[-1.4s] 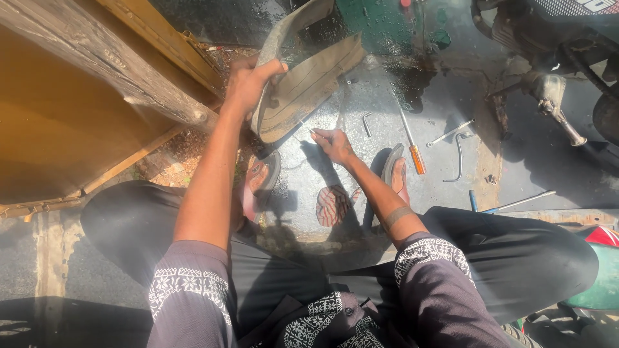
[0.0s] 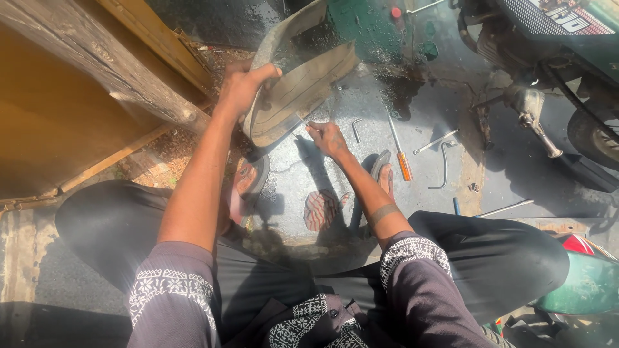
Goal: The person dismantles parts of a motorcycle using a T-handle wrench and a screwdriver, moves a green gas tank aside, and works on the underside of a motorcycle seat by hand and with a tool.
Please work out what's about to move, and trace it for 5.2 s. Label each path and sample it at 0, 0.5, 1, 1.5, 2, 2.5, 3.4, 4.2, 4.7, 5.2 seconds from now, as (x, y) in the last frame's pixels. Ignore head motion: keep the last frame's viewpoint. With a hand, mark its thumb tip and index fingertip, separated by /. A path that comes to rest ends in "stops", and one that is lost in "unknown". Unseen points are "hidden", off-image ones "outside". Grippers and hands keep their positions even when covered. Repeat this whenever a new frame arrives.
dusty curved motorcycle seat shell: (295, 75) (311, 64) (366, 73) (319, 70) (349, 32) (322, 22) (287, 34) (306, 34) (316, 26) (322, 24)
small red-handled screwdriver: (306, 123) (341, 101) (359, 90) (344, 93) (336, 90) (330, 101) (306, 118) (290, 74) (292, 58) (289, 52)
left hand: (276, 72)/(273, 78) (334, 62)/(317, 45) (412, 72)/(369, 38) (340, 49)/outside (350, 3)/outside outside (248, 20)/outside (258, 6)/outside outside outside
right hand: (304, 130)/(305, 125) (333, 102)/(330, 96) (352, 99)/(347, 95) (334, 90)/(335, 89) (329, 89)/(331, 86) (320, 102)/(327, 99) (300, 116)/(303, 113) (301, 81)/(285, 72) (310, 69)/(292, 62) (306, 60)/(293, 52)

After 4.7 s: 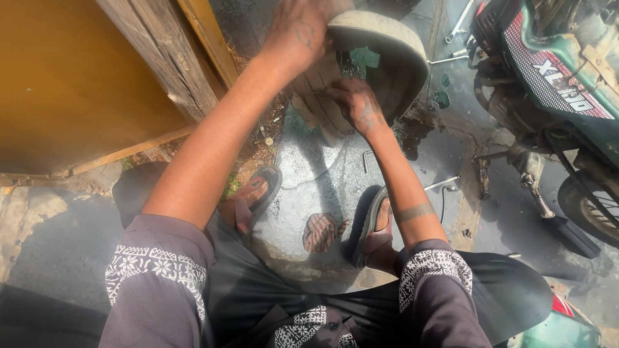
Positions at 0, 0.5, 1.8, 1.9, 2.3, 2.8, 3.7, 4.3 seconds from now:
dusty curved motorcycle seat shell: (362, 70) (368, 69) (391, 73) (401, 70) (391, 75) (383, 77) (366, 73) (366, 72)
small red-handled screwdriver: (329, 91) (328, 85) hidden hidden hidden (352, 72) (352, 47) (317, 80)
left hand: (328, 41)/(343, 9) (334, 38)/(348, 5) (366, 19)/(391, 4) (367, 28)/(393, 5) (401, 45)/(393, 11) (401, 32)/(400, 20) (379, 20)/(389, 11) (375, 18)/(382, 1)
right hand: (343, 103)/(328, 94) (342, 95)/(331, 86) (348, 98)/(337, 87) (353, 88)/(346, 77) (351, 95)/(339, 86) (356, 81)/(341, 68) (359, 66)/(352, 49) (340, 88)/(325, 78)

